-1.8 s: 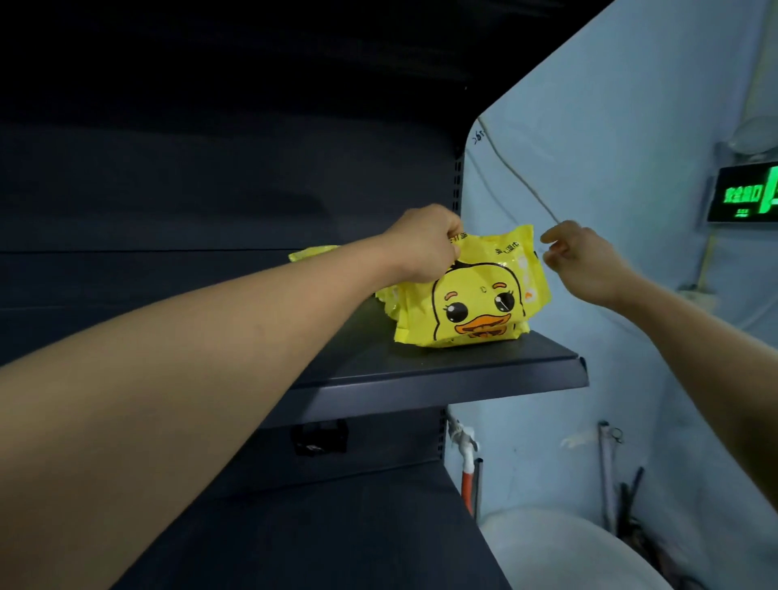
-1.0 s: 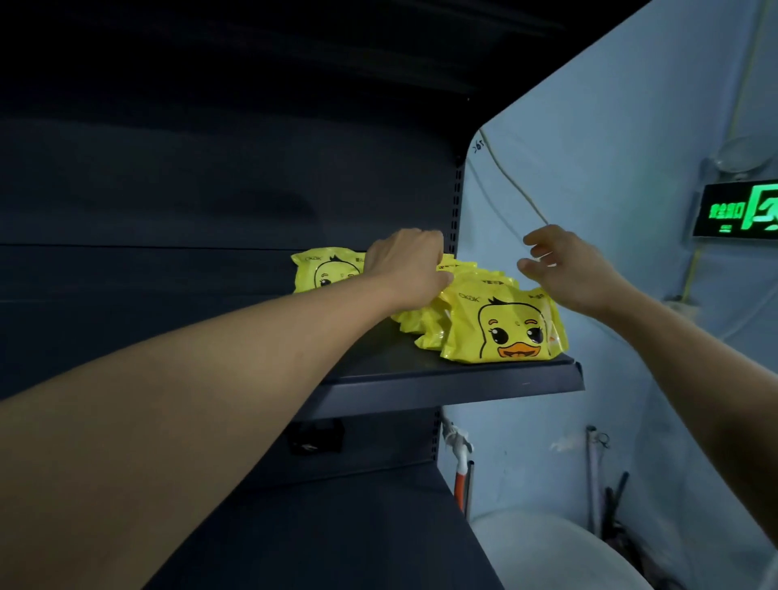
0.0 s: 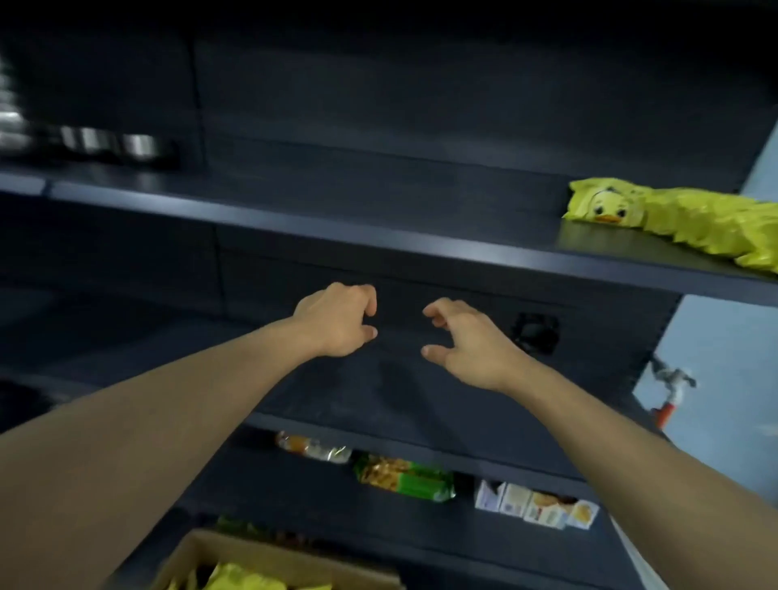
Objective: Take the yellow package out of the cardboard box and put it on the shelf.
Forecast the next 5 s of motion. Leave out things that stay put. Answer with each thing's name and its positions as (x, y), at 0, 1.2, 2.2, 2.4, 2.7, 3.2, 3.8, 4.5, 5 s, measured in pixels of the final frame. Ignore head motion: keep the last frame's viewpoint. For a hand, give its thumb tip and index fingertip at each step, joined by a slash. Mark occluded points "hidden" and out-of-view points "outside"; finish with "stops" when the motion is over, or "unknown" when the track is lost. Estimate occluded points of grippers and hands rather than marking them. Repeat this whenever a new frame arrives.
yellow duck wipes pack: hidden outside outside outside outside (353, 523) (443, 355) (632, 182) (617, 196)
yellow duck wipes pack: hidden outside outside outside outside (264, 538) (315, 352) (465, 199) (526, 180)
left hand: (377, 331)/(373, 312) outside outside outside outside (250, 509)/(254, 508) (300, 319)/(305, 332) (448, 167)/(459, 172) (509, 159)/(522, 160)
right hand: (419, 347)/(422, 309) outside outside outside outside/(346, 583) (365, 505)/(369, 501) (469, 341)/(476, 346) (665, 168)/(664, 172) (633, 176)/(632, 162)

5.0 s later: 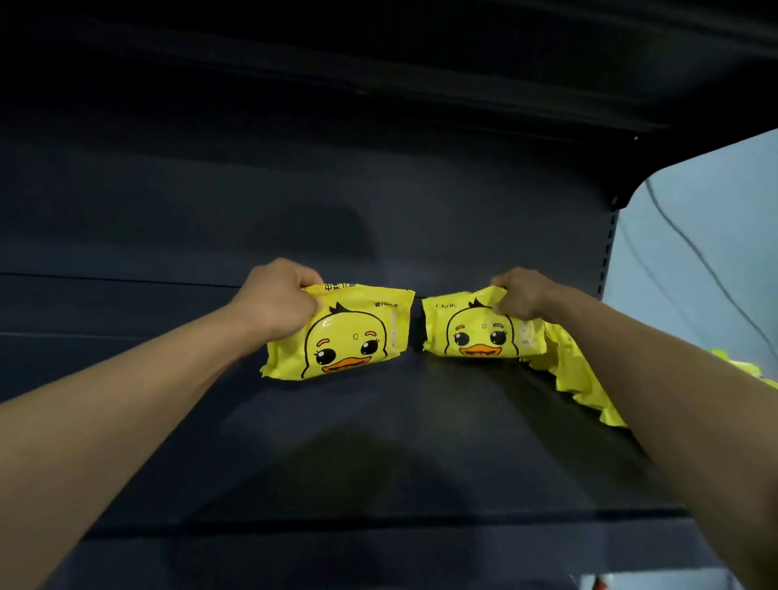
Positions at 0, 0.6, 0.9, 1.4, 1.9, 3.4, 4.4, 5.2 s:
yellow duck wipes pack: (340, 332) (389, 328) (469, 330) (475, 336) stops
left hand: (315, 298)/(332, 302) (369, 299)/(381, 304) (446, 306)/(457, 305) (456, 307)/(447, 284) (315, 318)/(311, 284) unknown
right hand: (494, 302)/(489, 281) (502, 297)/(504, 265) (548, 273)/(545, 254) (544, 301)/(545, 274) (422, 331)/(427, 292) outside outside outside

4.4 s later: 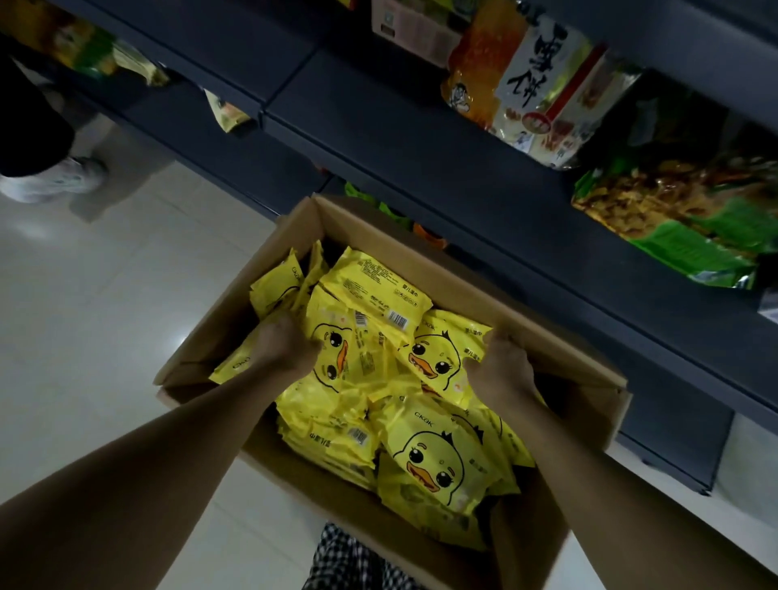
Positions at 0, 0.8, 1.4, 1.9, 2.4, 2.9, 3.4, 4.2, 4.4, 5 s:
yellow duck wipes pack: (442, 356) (466, 381) hidden hidden hidden hidden hidden hidden hidden hidden
yellow duck wipes pack: (328, 356) (336, 370) (583, 232) hidden hidden hidden hidden hidden hidden hidden
left hand: (319, 339)/(289, 323) (314, 338)/(305, 329) (558, 64)/(540, 28) unknown
right hand: (464, 356)/(487, 334) (497, 369)/(505, 354) unknown

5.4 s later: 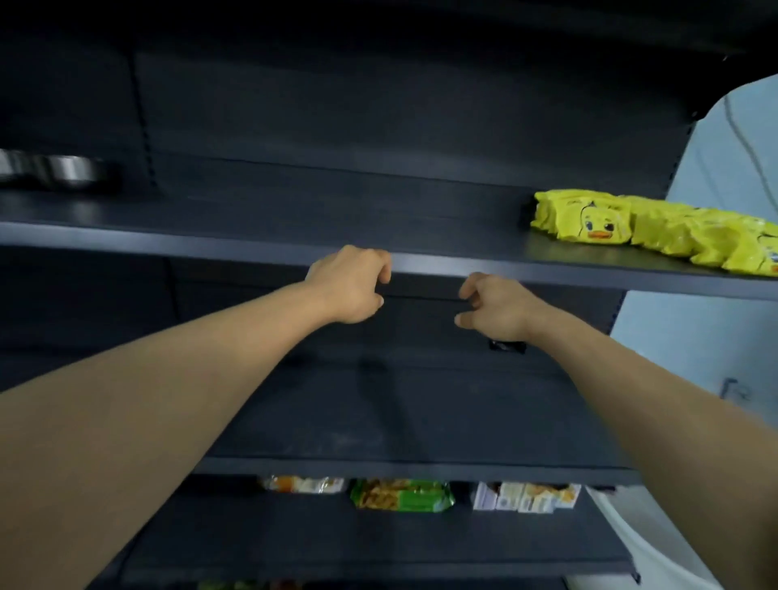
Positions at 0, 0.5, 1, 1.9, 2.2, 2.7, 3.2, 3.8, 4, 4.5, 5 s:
yellow duck wipes pack: outside outside outside outside outside outside outside outside outside outside (456, 466)
yellow duck wipes pack: outside outside outside outside outside outside outside outside outside outside (306, 454)
left hand: (378, 297)/(386, 279) (280, 482)/(288, 463) outside outside outside outside outside outside outside (250, 576)/(252, 586) (302, 410)/(303, 426)
right hand: (452, 317)/(459, 293) (368, 493)/(374, 471) outside outside outside outside outside outside outside outside/(414, 586) (495, 448)/(486, 447)

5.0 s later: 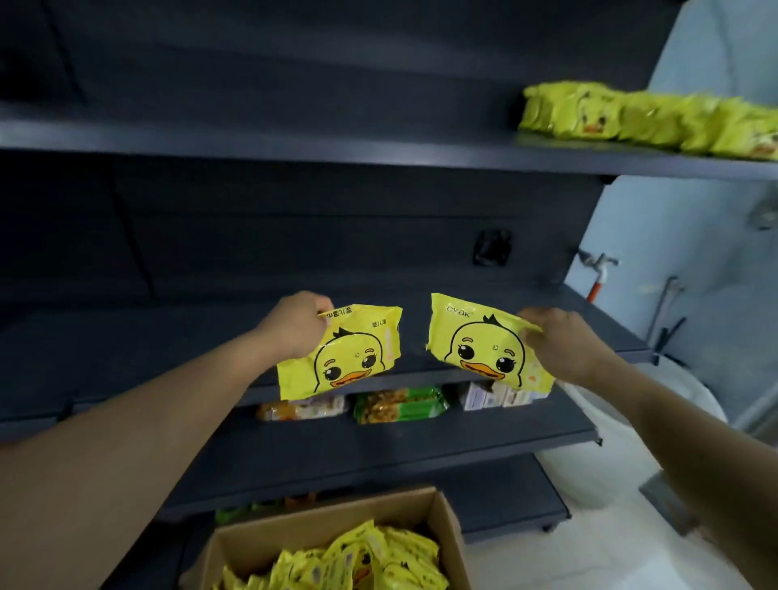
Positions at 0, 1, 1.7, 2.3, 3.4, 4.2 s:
yellow duck wipes pack: (489, 347) (698, 91) (612, 108) hidden hidden hidden
yellow duck wipes pack: (343, 353) (562, 91) (578, 82) (624, 101) (621, 117) (621, 117)
left hand: (327, 315)/(333, 329) (548, 54)/(557, 69) (561, 50)/(572, 62) (616, 71)/(616, 82) (536, 80)/(533, 61) (325, 301)/(323, 280)
right hand: (523, 327)/(512, 329) (736, 72)/(715, 71) (624, 94)/(616, 90) (684, 54)/(677, 47) (605, 81)/(608, 53) (383, 319)/(381, 283)

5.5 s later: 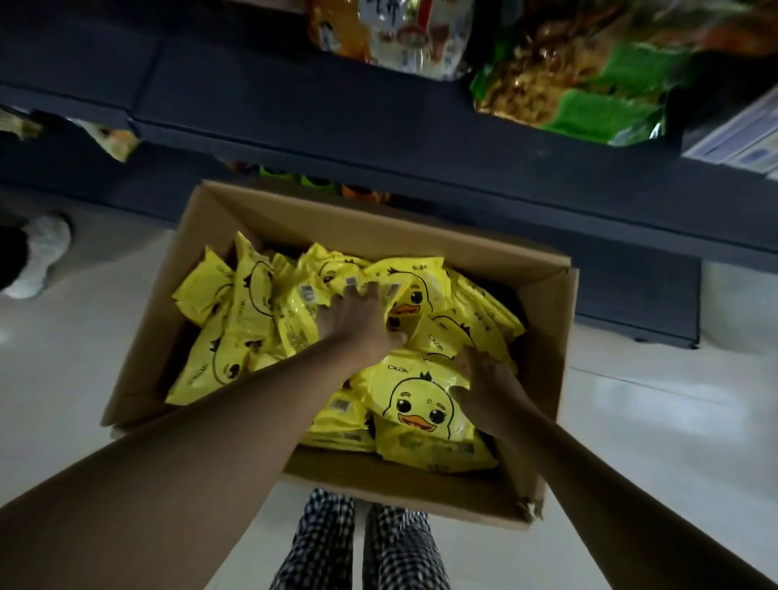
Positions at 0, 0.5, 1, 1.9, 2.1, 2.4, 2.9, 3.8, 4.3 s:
yellow duck wipes pack: (353, 304) (343, 301) (304, 332) hidden hidden hidden hidden hidden hidden
left hand: (403, 333)/(369, 284) (334, 300)/(324, 275) (298, 320)/(278, 281) unknown
right hand: (448, 383)/(456, 355) (427, 382)/(440, 363) (428, 367)/(431, 353) unknown

